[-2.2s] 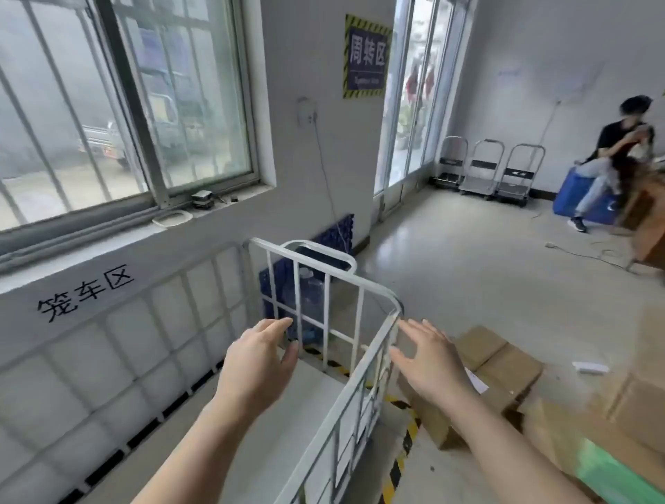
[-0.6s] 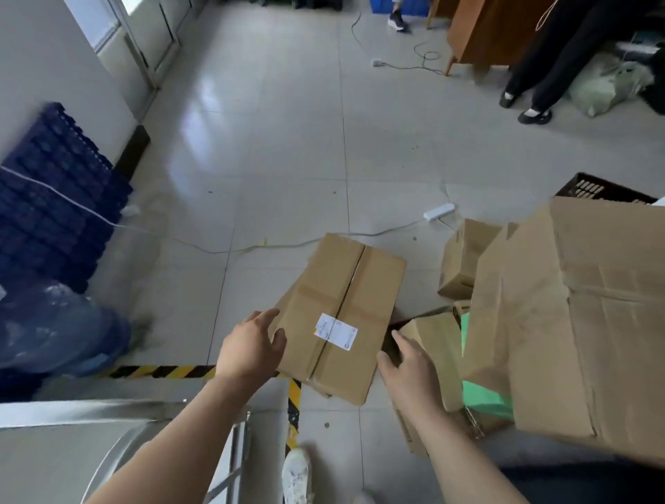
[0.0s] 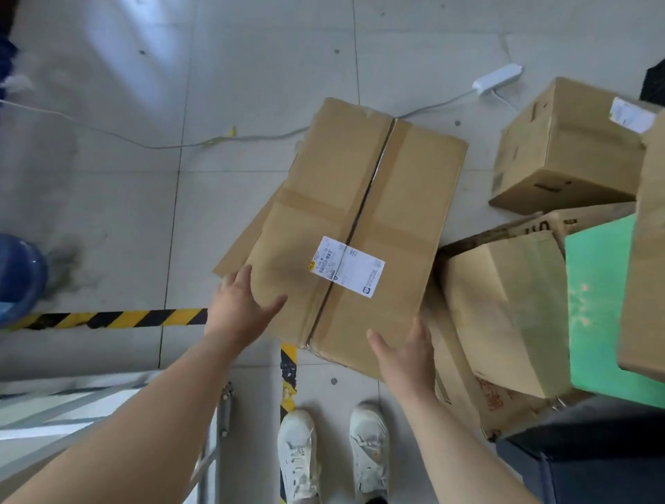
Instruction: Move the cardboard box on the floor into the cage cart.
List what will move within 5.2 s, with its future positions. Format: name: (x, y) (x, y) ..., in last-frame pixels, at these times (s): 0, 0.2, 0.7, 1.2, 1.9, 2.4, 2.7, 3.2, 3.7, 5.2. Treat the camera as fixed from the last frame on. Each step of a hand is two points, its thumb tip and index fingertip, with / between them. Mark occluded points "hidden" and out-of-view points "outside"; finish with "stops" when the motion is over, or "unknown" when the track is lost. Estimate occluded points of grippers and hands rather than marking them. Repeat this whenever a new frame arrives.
flat cardboard box with brown tape and yellow-marked label: (355, 231) (353, 231) (354, 233) (344, 205) hidden hidden hidden hidden hidden hidden
left hand: (287, 293)/(248, 265) (284, 298)/(244, 273) (290, 294)/(245, 268) (272, 273)/(205, 248) unknown
right hand: (370, 330)/(405, 314) (362, 331)/(412, 318) (362, 326)/(409, 313) (381, 295)/(422, 283) unknown

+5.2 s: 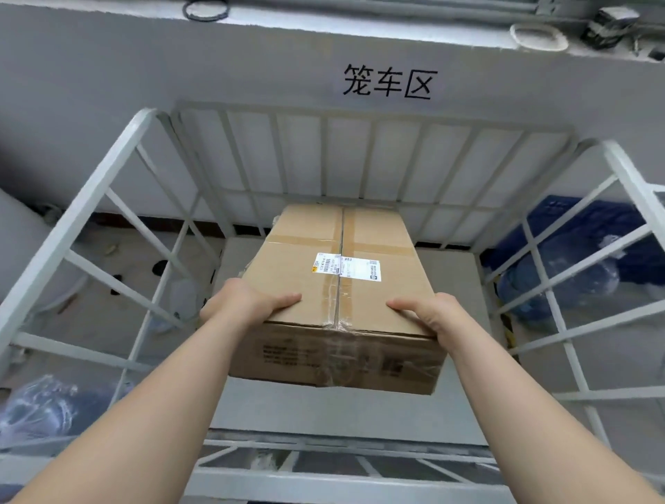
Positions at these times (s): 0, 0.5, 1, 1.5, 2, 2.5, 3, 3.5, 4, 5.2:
flat cardboard box with brown tape and yellow-marked label: (339, 283) (324, 288) (326, 300) (329, 297) (326, 298) (324, 299) (321, 298) (304, 273) (304, 272) (273, 258)
left hand: (303, 291)/(245, 296) (295, 289)/(258, 288) (299, 301)/(268, 295) (295, 308)/(274, 293) (282, 313)/(265, 290) (278, 320)/(263, 295) (282, 338)/(259, 321) (266, 328)/(250, 304) (270, 316)/(255, 294) (262, 272)/(258, 268)
right hand: (385, 300)/(410, 304) (353, 310)/(381, 319) (341, 320)/(364, 333) (329, 330)/(352, 342) (310, 338)/(334, 353) (308, 347)/(326, 358) (326, 333)/(350, 335) (293, 320)/(307, 311) (330, 303)/(355, 285) (312, 272)/(319, 260)

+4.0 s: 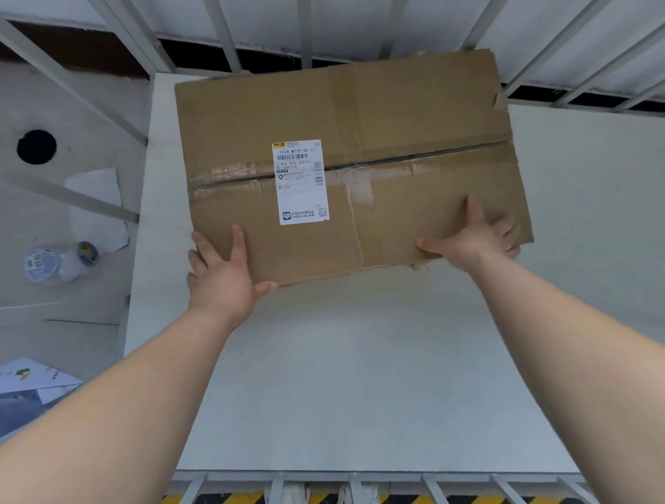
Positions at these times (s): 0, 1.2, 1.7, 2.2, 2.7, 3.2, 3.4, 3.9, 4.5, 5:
flat cardboard box with brown tape and yellow-marked label: (351, 166) (271, 124) stops
left hand: (275, 276)/(231, 222) (240, 179)/(223, 162) unknown
right hand: (414, 244)/(471, 197) (416, 179)/(429, 132) unknown

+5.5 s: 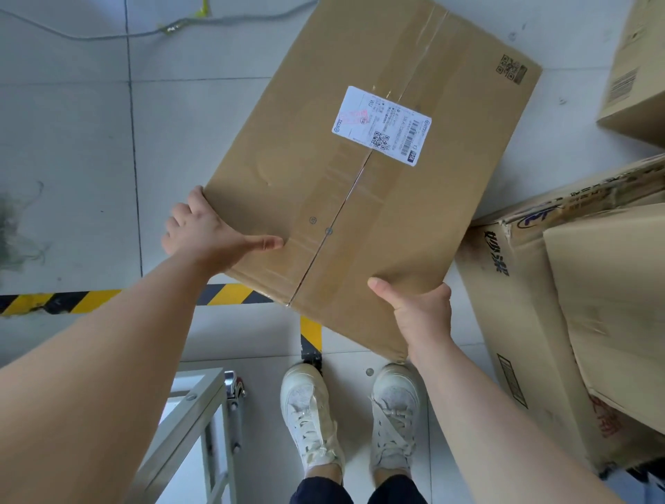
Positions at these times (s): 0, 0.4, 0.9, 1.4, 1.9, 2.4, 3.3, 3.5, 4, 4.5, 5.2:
cardboard box with clear tape, label and QR code: (366, 171) (332, 118) hidden hidden hidden hidden hidden hidden hidden hidden outside
left hand: (281, 240)/(203, 193) (244, 193)/(129, 185) unknown
right hand: (369, 280)/(420, 284) (399, 202)/(458, 205) unknown

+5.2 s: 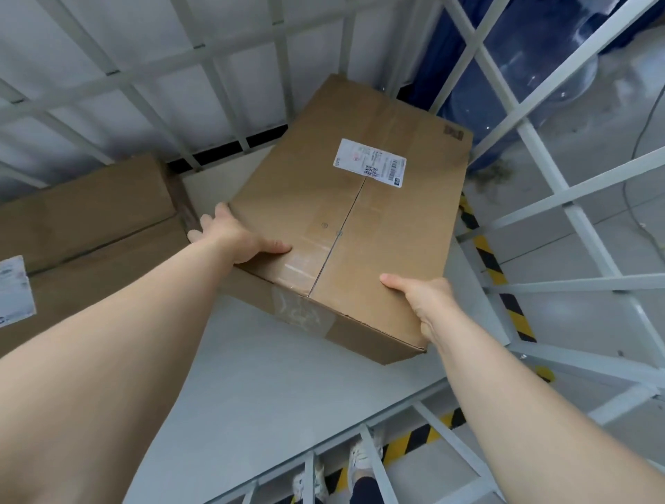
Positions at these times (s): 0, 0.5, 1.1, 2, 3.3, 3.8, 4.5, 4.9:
cardboard box with clear tape, label and QR code: (353, 208) (339, 207) (325, 202) (312, 203) (309, 193) (332, 209) (317, 165) (316, 172)
left hand: (291, 241)/(225, 208) (276, 248)/(222, 209) (265, 265)/(216, 241) (270, 277)/(217, 247) (355, 280)/(305, 226) (353, 306)/(314, 243) (307, 235)/(283, 223) (323, 170)/(299, 157)
right hand: (372, 271)/(408, 281) (340, 282)/(391, 284) (336, 288)/(374, 256) (330, 298)/(353, 254) (406, 196)/(410, 144) (425, 239)/(443, 174) (396, 201)/(409, 163) (394, 149)/(397, 108)

